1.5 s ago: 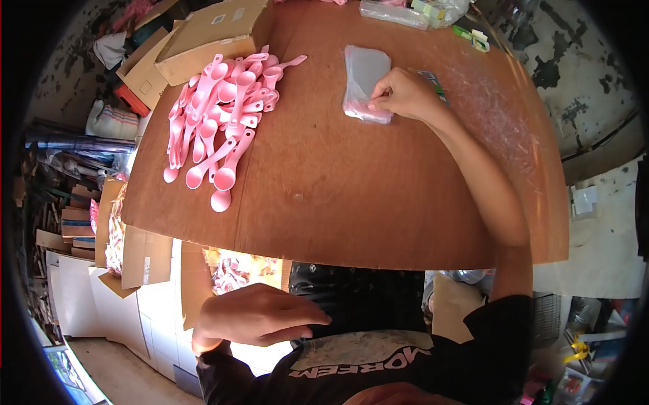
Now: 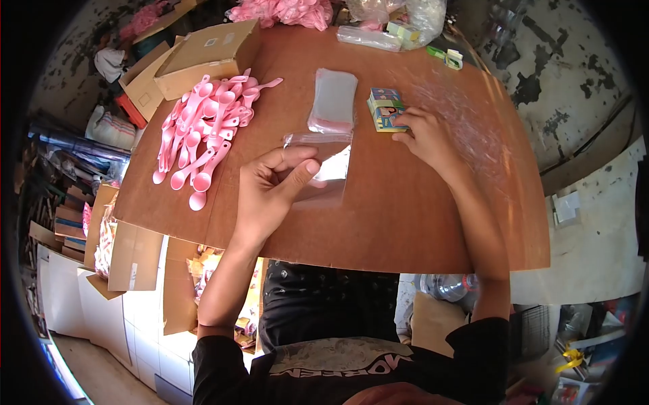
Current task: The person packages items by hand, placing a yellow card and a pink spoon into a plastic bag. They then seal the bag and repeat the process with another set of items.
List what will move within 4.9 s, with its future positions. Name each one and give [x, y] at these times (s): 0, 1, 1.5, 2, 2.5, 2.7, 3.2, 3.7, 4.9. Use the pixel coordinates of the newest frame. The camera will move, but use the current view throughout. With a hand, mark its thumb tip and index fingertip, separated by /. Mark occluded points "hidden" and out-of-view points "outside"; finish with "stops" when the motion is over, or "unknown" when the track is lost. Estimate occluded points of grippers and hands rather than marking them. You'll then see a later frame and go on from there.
clear plastic bag: [318, 170] [326, 190] [335, 196] [317, 194] stops
clear plastic bag: hidden hidden hidden [272, 177] [287, 173] [304, 178] [329, 184] [325, 191] [222, 192]
yellow card: [388, 108] [349, 154] [335, 198] [330, 169] stops
yellow card: hidden hidden [369, 113] [383, 106] [389, 118] [371, 141] [333, 179] [319, 212] [220, 214]
left hand: [314, 166]/[314, 153] [319, 183]/[319, 160] [333, 192]/[333, 169] [263, 168]/[257, 145] [283, 161]/[278, 143] [315, 175]/[312, 154] [336, 190]/[338, 166] [339, 193]/[340, 166] [222, 195]/[212, 177]
right hand: [399, 134]/[398, 122] [395, 141]/[394, 134] [349, 176]/[349, 170] [387, 118]/[389, 112] [414, 119]/[416, 109] [406, 131]/[408, 124] [354, 164]/[357, 155] [346, 196]/[334, 184] [234, 145]/[232, 141]

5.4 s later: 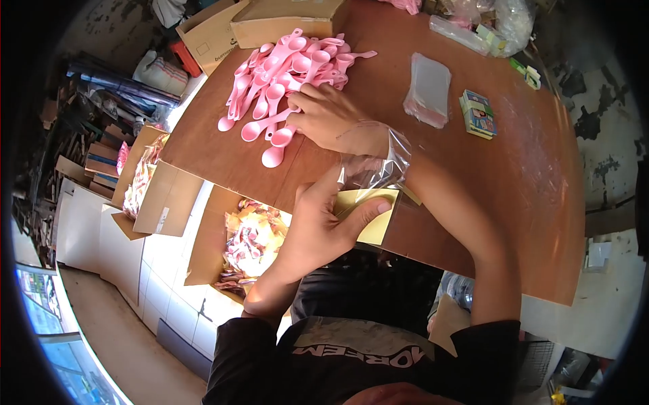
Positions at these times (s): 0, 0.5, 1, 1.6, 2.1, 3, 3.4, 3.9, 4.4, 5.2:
clear plastic bag: [370, 184] [406, 170] [445, 175] [457, 175] [460, 169] [474, 200] [469, 175] [480, 179] [489, 159] [465, 184]
yellow card: [365, 215] [398, 195] [439, 198] [449, 192] [457, 193] [466, 222] [468, 207] [475, 198] [485, 178] [462, 203]
pink plastic spoon: [288, 131] [480, 125] [508, 154] [486, 171] [478, 164] [478, 204] [477, 181] [487, 179] [487, 159] [464, 177]
left hand: [386, 204]/[377, 168] [415, 186]/[411, 153] [448, 197]/[453, 166] [462, 199]/[464, 167] [458, 160]/[461, 148] [457, 199]/[483, 174] [463, 167]/[464, 134] [471, 162]/[478, 162] [475, 187]/[472, 125] [448, 161]/[456, 157]
right hand: [307, 129]/[296, 124] [501, 145]/[497, 121] [525, 163]/[522, 153] [498, 172]/[497, 155] [486, 157]/[493, 148] [504, 184]/[506, 179] [597, 131]/[590, 117] [494, 177]/[491, 151] [507, 146]/[501, 144] [488, 180]/[482, 168]

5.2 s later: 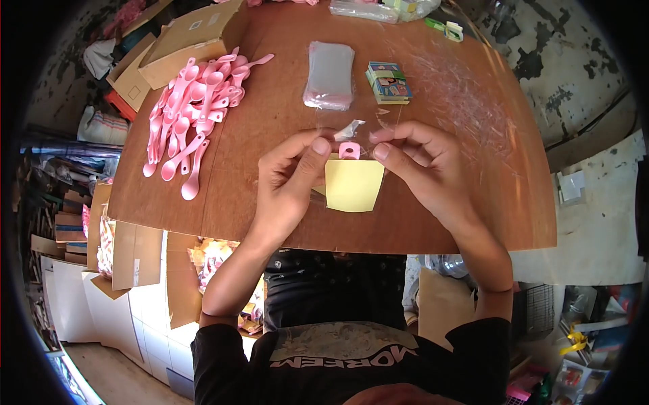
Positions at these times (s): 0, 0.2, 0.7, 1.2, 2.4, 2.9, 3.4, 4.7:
clear plastic bag: hidden hidden hidden hidden [320, 176] [324, 169] [322, 173] [245, 180]
clear plastic bag: [354, 162] [353, 166] [355, 193] [350, 193] hidden hidden hidden hidden
yellow card: [320, 186] [320, 186] [320, 186] [320, 186] [328, 168] [331, 159] [322, 172] [243, 216]
yellow card: [354, 184] [353, 190] [355, 204] [350, 200] hidden hidden hidden hidden
left hand: [321, 145]/[339, 137] [322, 148]/[335, 139] [321, 159]/[332, 147] [316, 171]/[330, 164] [179, 383]/[174, 373] outside [326, 173]/[312, 139] [251, 198]/[239, 171]
right hand: [380, 149]/[372, 138] [377, 154]/[371, 141] [389, 159]/[379, 148] [387, 171]/[375, 165] [343, 142]/[340, 131] [352, 128]/[342, 123] [344, 153]/[335, 142] [260, 65]/[252, 59]

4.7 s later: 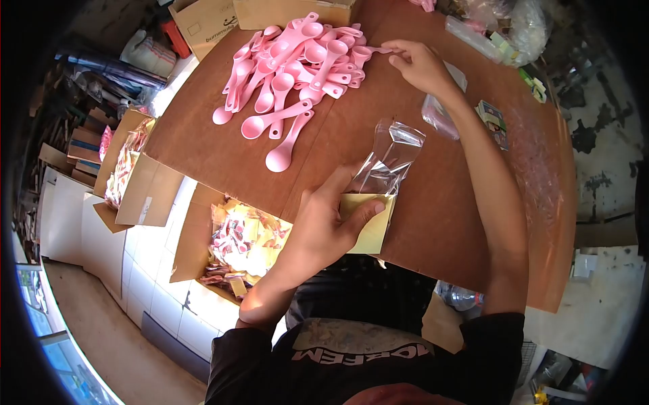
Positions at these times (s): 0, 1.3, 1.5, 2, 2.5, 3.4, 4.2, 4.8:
clear plastic bag: [377, 184] [468, 226] [478, 227] [539, 231] [500, 253] [514, 246] [517, 216] [507, 222]
yellow card: [365, 223] [456, 251] [461, 253] [531, 246] [491, 282] [507, 271] [508, 240] [506, 241]
pink plastic spoon: [375, 50] [488, 220] [505, 217] [539, 234] [496, 255] [503, 261] [510, 227] [509, 227]
left hand: [379, 206]/[371, 171] [464, 246]/[472, 205] [468, 247]/[475, 206] [491, 256]/[496, 190] [511, 222]/[515, 199] [497, 232]/[519, 216] [507, 200]/[516, 171] [490, 236]/[501, 201]
right hand: [394, 58]/[385, 46] [514, 226]/[512, 218] [526, 214]/[530, 194] [560, 229]/[566, 219] [524, 225]/[524, 215] [536, 228]/[544, 223] [523, 226]/[526, 191] [529, 218]/[529, 205]

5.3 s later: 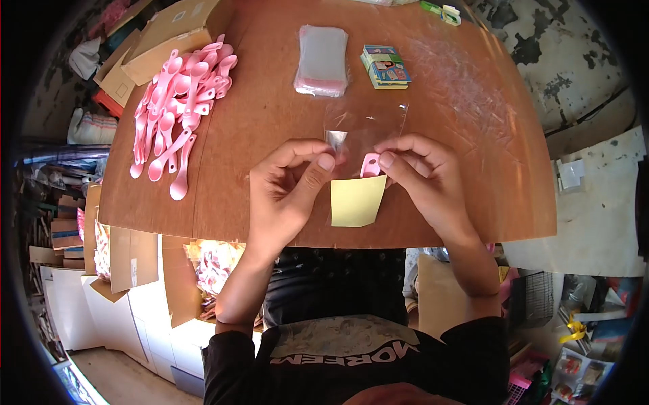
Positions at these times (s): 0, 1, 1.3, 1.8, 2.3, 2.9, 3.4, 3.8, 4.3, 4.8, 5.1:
clear plastic bag: [362, 165] [347, 202] [345, 201] [335, 198] [226, 268] hidden hidden hidden hidden hidden hidden
clear plastic bag: hidden hidden hidden hidden hidden hidden [321, 59] [308, 134] [301, 154] [340, 168] [344, 182]
yellow card: [357, 200] [346, 216] [343, 214] [334, 210] [228, 272] hidden hidden hidden hidden hidden hidden
yellow card: [386, 65] [386, 65] [386, 65] [386, 65] [386, 65] [386, 65] [386, 65] [386, 65] [386, 65] [370, 119] [349, 174]
pink plastic spoon: [370, 168] [359, 175] [356, 176] [351, 175] hidden hidden hidden hidden hidden hidden hidden
left hand: [333, 162]/[332, 146] [310, 172]/[320, 161] [306, 176]/[319, 169] [310, 177]/[304, 145] [226, 268]/[217, 245] [272, 325]/[290, 297] [293, 102]/[305, 74] [306, 155]/[312, 134] [291, 151]/[283, 124] [331, 162]/[319, 127] [342, 183]/[337, 144]
right hand: [383, 156]/[375, 148] [380, 170]/[370, 164] [379, 174]/[368, 169] [363, 194]/[358, 172] [361, 147]/[350, 130] [326, 72]/[328, 71] [333, 65]/[333, 64] [347, 135]/[350, 136] [406, 84]/[402, 76] [420, 105]/[420, 97] [372, 151]/[373, 145]

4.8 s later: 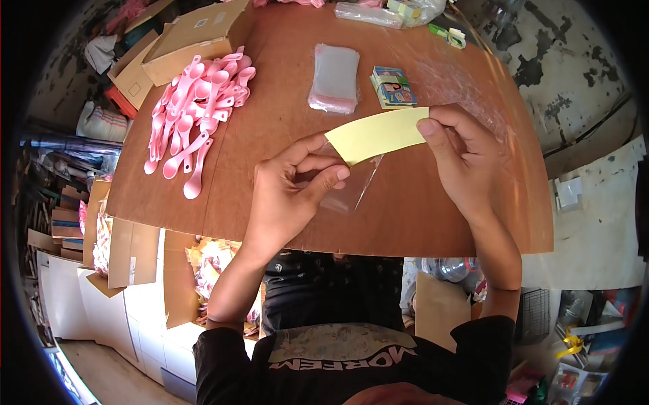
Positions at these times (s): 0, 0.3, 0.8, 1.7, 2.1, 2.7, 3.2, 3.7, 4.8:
clear plastic bag: [350, 177] [353, 189] [349, 205] [334, 185] [275, 184] [235, 191] [279, 182] [340, 185] [363, 181]
yellow card: [378, 135] [356, 184] [345, 217] [322, 204] [270, 209] [235, 218] [273, 212] [330, 214] [358, 213]
pink plastic spoon: [214, 94] [214, 94] [214, 94] [214, 94] [214, 94] [216, 91] [363, 74] [390, 127] [367, 173]
left hand: [342, 171]/[333, 139] [351, 190]/[348, 156] [359, 188]/[353, 154] [343, 167]/[343, 137] [296, 188]/[271, 142] [251, 199]/[226, 160] [291, 191]/[268, 151] [354, 200]/[337, 149] [357, 161]/[356, 140]
right hand: [421, 123]/[422, 116] [379, 163]/[380, 157] [367, 204]/[355, 188] [344, 182]/[336, 173] [299, 128]/[292, 125] [209, 114]/[205, 103] [394, 43]/[384, 36] [433, 106]/[424, 100] [374, 148]/[381, 123]

